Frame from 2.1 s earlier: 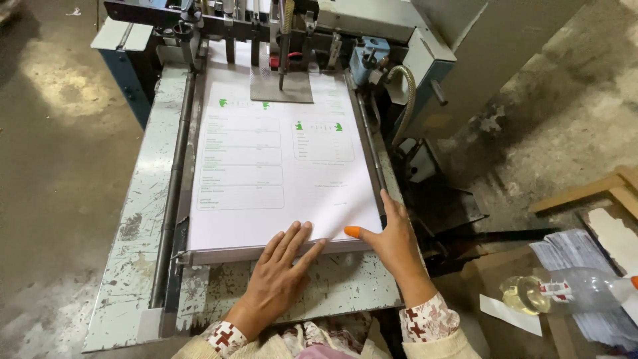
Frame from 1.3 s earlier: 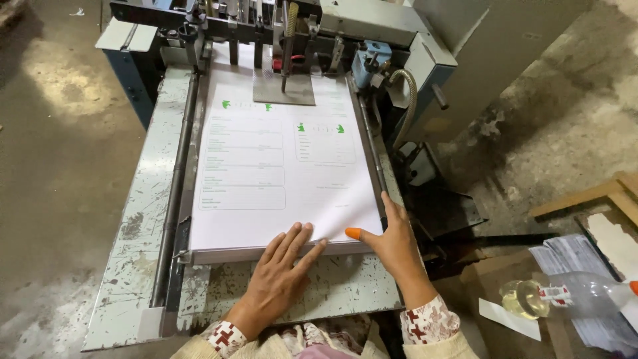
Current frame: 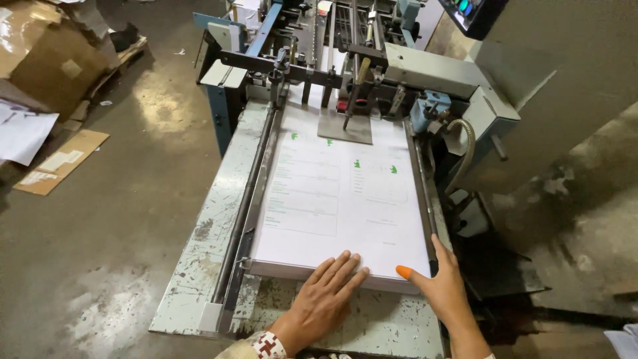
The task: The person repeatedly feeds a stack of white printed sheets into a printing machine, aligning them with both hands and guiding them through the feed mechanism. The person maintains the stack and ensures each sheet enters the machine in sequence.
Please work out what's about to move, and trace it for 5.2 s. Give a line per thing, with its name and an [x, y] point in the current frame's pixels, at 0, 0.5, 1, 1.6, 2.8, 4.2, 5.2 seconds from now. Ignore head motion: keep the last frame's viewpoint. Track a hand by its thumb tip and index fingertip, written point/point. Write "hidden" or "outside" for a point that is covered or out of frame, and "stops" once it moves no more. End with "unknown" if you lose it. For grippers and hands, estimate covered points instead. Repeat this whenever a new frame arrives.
left hand: [343, 299]/[366, 269] [346, 298]/[365, 270] [343, 299]/[370, 273] [345, 297]/[364, 267] [339, 296]/[369, 274] [358, 301]/[368, 271] [339, 299]/[368, 271]

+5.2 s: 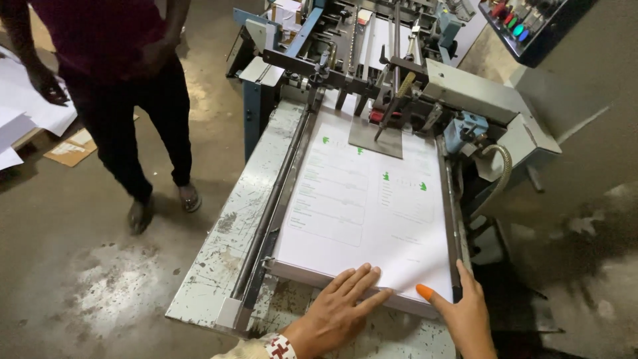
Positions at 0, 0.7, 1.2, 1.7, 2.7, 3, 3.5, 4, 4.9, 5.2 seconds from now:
right hand: [421, 285]/[462, 261] [422, 286]/[462, 261] [427, 288]/[463, 261] [423, 286]/[462, 261] [426, 288]/[462, 262] [425, 291]/[464, 263] [426, 290]/[465, 262] [422, 290]/[464, 262] [428, 290]/[463, 262] [448, 285]/[460, 262]

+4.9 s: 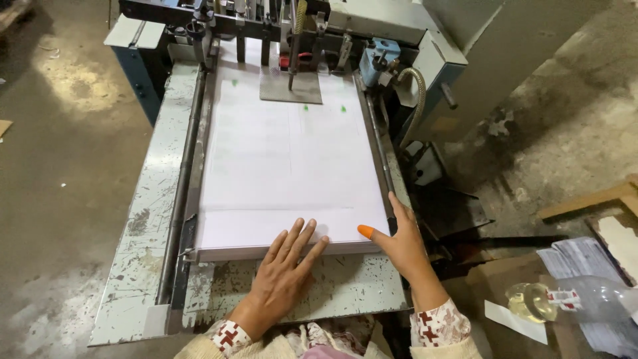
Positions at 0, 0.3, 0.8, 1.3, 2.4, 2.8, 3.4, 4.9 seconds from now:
right hand: [364, 228]/[393, 192] [381, 218]/[391, 193] [392, 258]/[404, 208] [387, 257]/[403, 207] [350, 231]/[389, 186] stops

